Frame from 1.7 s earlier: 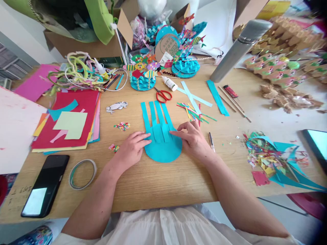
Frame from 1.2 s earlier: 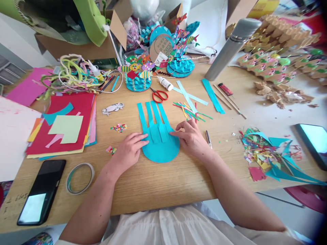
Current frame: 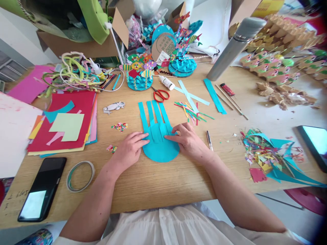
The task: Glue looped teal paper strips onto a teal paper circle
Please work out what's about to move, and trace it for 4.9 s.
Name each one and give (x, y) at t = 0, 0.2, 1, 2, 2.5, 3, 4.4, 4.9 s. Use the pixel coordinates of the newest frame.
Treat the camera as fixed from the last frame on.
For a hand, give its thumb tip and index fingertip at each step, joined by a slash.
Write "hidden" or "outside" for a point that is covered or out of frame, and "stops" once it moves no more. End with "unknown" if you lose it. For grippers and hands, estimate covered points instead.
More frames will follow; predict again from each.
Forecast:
pen: (209, 141) (209, 141) (209, 141) (162, 138) (168, 140) (167, 142) stops
right hand: (176, 138)/(164, 139) (176, 138)/(164, 140) (207, 145)/(202, 129) (163, 134)/(158, 138) (158, 144)/(158, 153) (156, 147)/(155, 150) (155, 145)/(159, 148) (154, 145)/(158, 147)

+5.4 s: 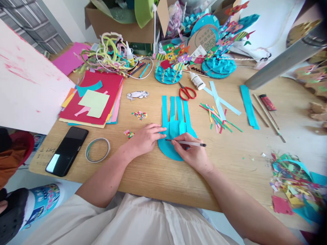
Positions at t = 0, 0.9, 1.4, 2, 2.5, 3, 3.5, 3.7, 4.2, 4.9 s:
pen: (186, 142) (187, 143) (187, 143) (190, 142) (203, 136) (207, 145) (205, 145) (201, 144) (198, 144) (196, 144)
left hand: (157, 136)/(167, 138) (157, 136)/(167, 138) (157, 136)/(166, 138) (157, 136)/(167, 138) (158, 136)/(167, 138) (163, 137)/(166, 138) (163, 136)/(168, 137) (162, 136)/(171, 137) (161, 138)/(180, 129) (161, 139)/(180, 127)
right hand: (172, 141)/(175, 143) (172, 141)/(175, 144) (172, 141)/(175, 144) (175, 140)/(178, 144) (184, 136)/(190, 137) (189, 141)/(192, 144) (187, 143)/(190, 146) (185, 142)/(188, 145) (182, 142)/(186, 145) (182, 143)/(184, 145)

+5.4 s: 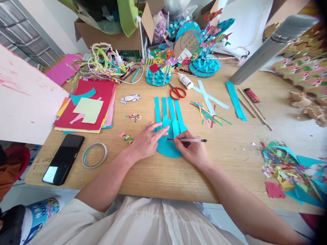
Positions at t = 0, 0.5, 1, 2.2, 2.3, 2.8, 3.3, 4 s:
pen: (187, 140) (187, 140) (187, 139) (199, 134) (202, 134) (207, 132) (204, 132) (197, 134)
left hand: (155, 139)/(172, 127) (155, 139)/(172, 129) (155, 139)/(171, 130) (156, 139)/(174, 132) (156, 138)/(174, 132) (162, 136)/(178, 128) (164, 136)/(182, 129) (163, 136)/(179, 129)
right hand: (174, 140)/(176, 142) (173, 139)/(176, 141) (174, 140)/(177, 142) (184, 138)/(189, 139) (186, 136)/(190, 139) (191, 133)/(195, 136) (190, 135)/(193, 137) (184, 137)/(187, 138)

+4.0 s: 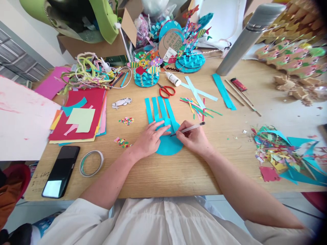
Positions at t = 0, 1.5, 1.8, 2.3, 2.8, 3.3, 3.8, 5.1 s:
pen: (188, 129) (203, 121) (206, 128) (204, 128) (202, 129) (202, 128) (201, 128) (235, 154)
left hand: (156, 136)/(170, 127) (158, 137)/(174, 130) (159, 135)/(175, 127) (163, 137)/(181, 125) (163, 138)/(181, 126) (163, 138)/(180, 127) (163, 138)/(180, 127) (132, 168)/(138, 154)
right hand: (176, 134)/(179, 135) (188, 126)/(192, 127) (190, 130)/(195, 132) (187, 132)/(192, 133) (186, 132)/(190, 133) (186, 133)/(190, 133) (186, 133)/(190, 134) (220, 141)/(218, 138)

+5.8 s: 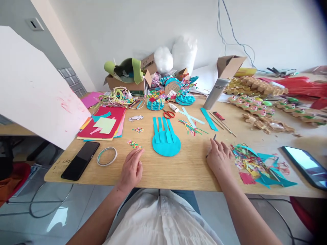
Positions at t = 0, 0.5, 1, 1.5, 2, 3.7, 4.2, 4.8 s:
pen: (213, 143) (205, 152) (201, 141) stops
bunch of teal paper strips: (163, 131) (163, 131) (163, 131) (160, 129) (164, 122) (161, 116) stops
left hand: (139, 162)/(145, 150) (142, 160)/(147, 148) (157, 136)/(156, 129) (157, 138)/(157, 130) (158, 141)/(155, 132) (161, 143)/(161, 135) stops
right hand: (212, 150)/(210, 141) (210, 146)/(208, 141) (168, 124)/(171, 127) (154, 130)/(158, 123) (161, 124)/(163, 122) unknown

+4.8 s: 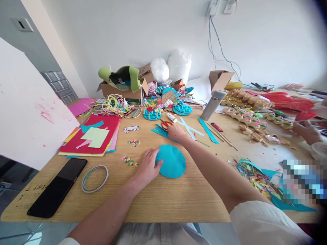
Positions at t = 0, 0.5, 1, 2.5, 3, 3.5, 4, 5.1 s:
single teal paper strip: hidden (177, 138) (163, 165) (157, 154) (157, 155) (161, 155) (157, 157) (162, 155)
left hand: (161, 160)/(161, 150) (163, 156)/(163, 149) (165, 155)/(166, 161) (160, 150)/(159, 151) (159, 150)/(162, 150) (158, 149)/(166, 150) (159, 151)/(163, 150) (162, 153)/(165, 151)
right hand: (166, 134)/(167, 132) (174, 134)/(170, 133) (164, 164)/(164, 158) (172, 168)/(174, 163) (176, 167)/(178, 163) (183, 172)/(179, 169) (179, 177)/(173, 174) (176, 168)/(176, 176)

